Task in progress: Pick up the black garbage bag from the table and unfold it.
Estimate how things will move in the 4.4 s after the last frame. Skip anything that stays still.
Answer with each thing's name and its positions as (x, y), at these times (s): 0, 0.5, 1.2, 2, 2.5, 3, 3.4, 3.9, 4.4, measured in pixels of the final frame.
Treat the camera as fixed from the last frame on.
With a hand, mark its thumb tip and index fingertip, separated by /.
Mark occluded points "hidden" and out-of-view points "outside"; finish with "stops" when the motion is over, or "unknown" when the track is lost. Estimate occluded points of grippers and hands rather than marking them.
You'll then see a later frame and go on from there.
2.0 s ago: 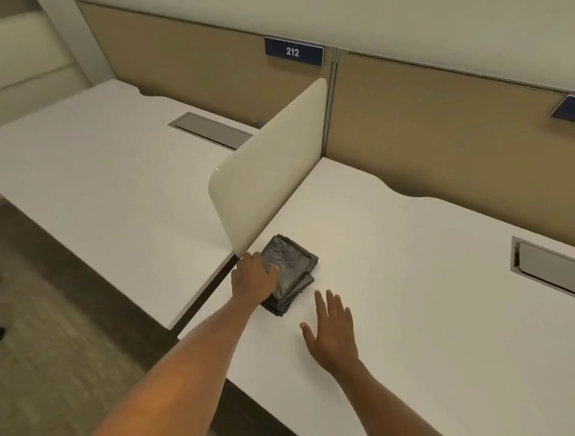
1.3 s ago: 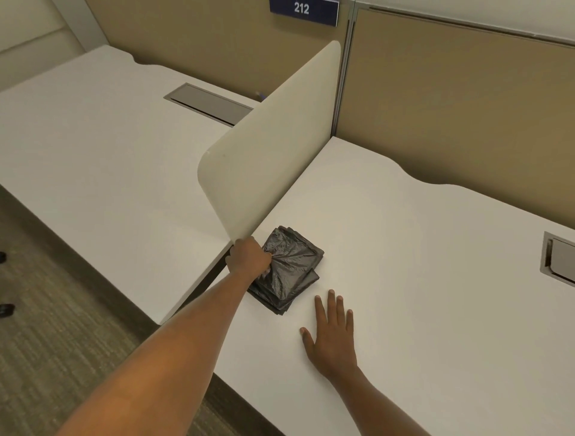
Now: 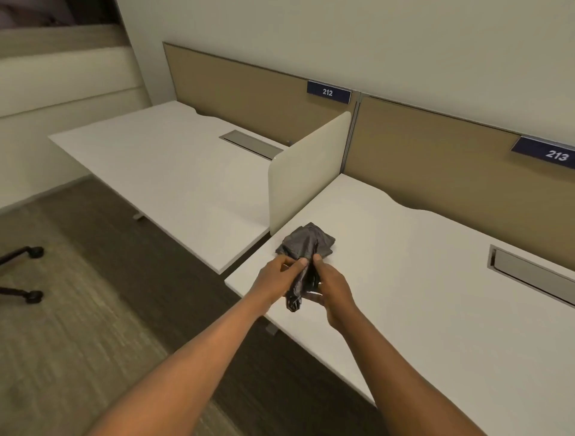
black garbage bag: (302, 274) (270, 355) outside outside hidden outside hidden hidden outside
left hand: (305, 258)/(300, 264) (257, 349)/(261, 345) outside outside unknown
right hand: (313, 256)/(305, 265) (290, 348)/(287, 334) outside outside unknown

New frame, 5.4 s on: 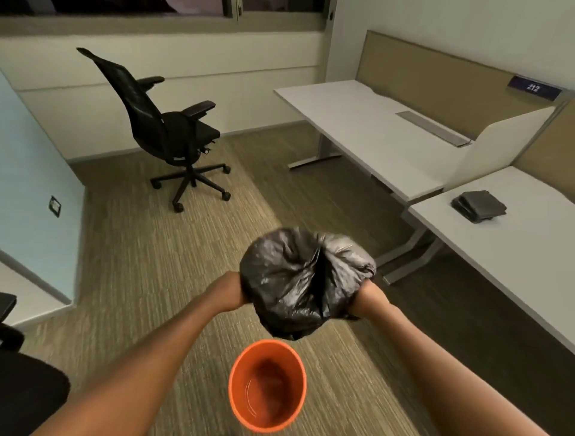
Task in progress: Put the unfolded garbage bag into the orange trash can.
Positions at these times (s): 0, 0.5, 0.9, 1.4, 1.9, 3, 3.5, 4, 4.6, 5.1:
black garbage bag: (304, 280) (297, 218) (287, 312) (267, 363) (263, 393) (267, 373) (265, 374) (268, 385) stops
left hand: (249, 291)/(246, 290) (247, 225)/(252, 226) (241, 318)/(245, 328) (249, 351)/(249, 362) (258, 368)/(257, 391) (235, 369)/(230, 378) (229, 388)/(230, 402) outside (230, 417)/(235, 411) (231, 402)/(237, 398)
right hand: (343, 303)/(347, 292) (352, 234)/(348, 219) (322, 329)/(316, 322) (284, 366)/(279, 366) (268, 375)/(269, 378) (304, 354)/(306, 360) (311, 387)/(309, 391) (299, 420)/(298, 427) (301, 406)/(297, 405) (299, 373)/(299, 382)

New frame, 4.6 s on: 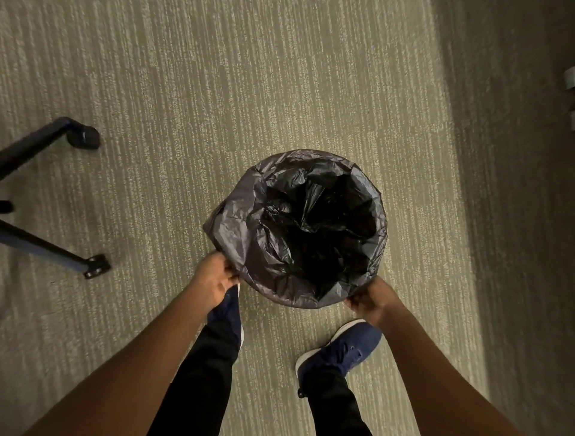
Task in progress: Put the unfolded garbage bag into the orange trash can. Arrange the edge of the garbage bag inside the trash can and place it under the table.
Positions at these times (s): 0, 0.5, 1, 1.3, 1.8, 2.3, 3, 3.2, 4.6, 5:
black garbage bag: (301, 229) (304, 230) (304, 231) (308, 231) (311, 228) (312, 232) (303, 231) (305, 233) outside outside
orange trash can: (307, 230) (307, 230) (307, 230) (307, 230) (307, 230) (307, 230) (302, 231) (306, 232) outside outside
left hand: (231, 256)/(241, 250) (235, 237)/(245, 234) (217, 215)/(227, 221) (234, 240)/(243, 237) (245, 222)/(246, 228) (245, 236)/(248, 226) (240, 243)/(245, 245) (260, 273)/(258, 265) outside outside
right hand: (352, 279)/(348, 279) (374, 240)/(364, 249) (366, 244)/(354, 244) (371, 254)/(365, 259) (290, 214)/(282, 226) (296, 219)/(286, 226) (361, 203)/(365, 207) (353, 233)/(378, 223) outside outside

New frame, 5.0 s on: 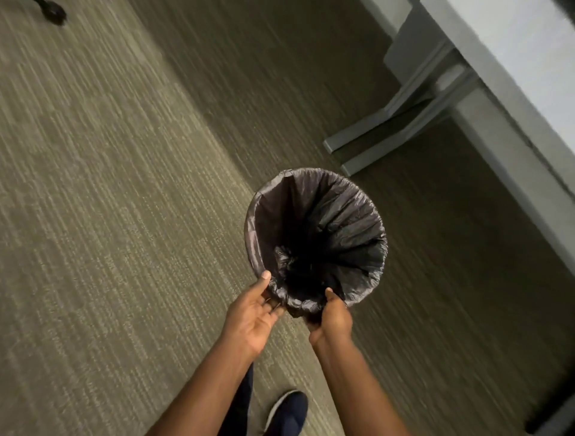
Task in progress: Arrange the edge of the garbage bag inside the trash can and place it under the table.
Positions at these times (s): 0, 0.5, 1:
black garbage bag: (316, 240) (379, 217) (412, 199)
orange trash can: (316, 240) (377, 215) (410, 194)
left hand: (271, 277)/(275, 274) (351, 240)/(351, 242) (385, 225)/(388, 227)
right hand: (320, 289)/(317, 289) (373, 252)/(368, 252) (407, 232)/(398, 232)

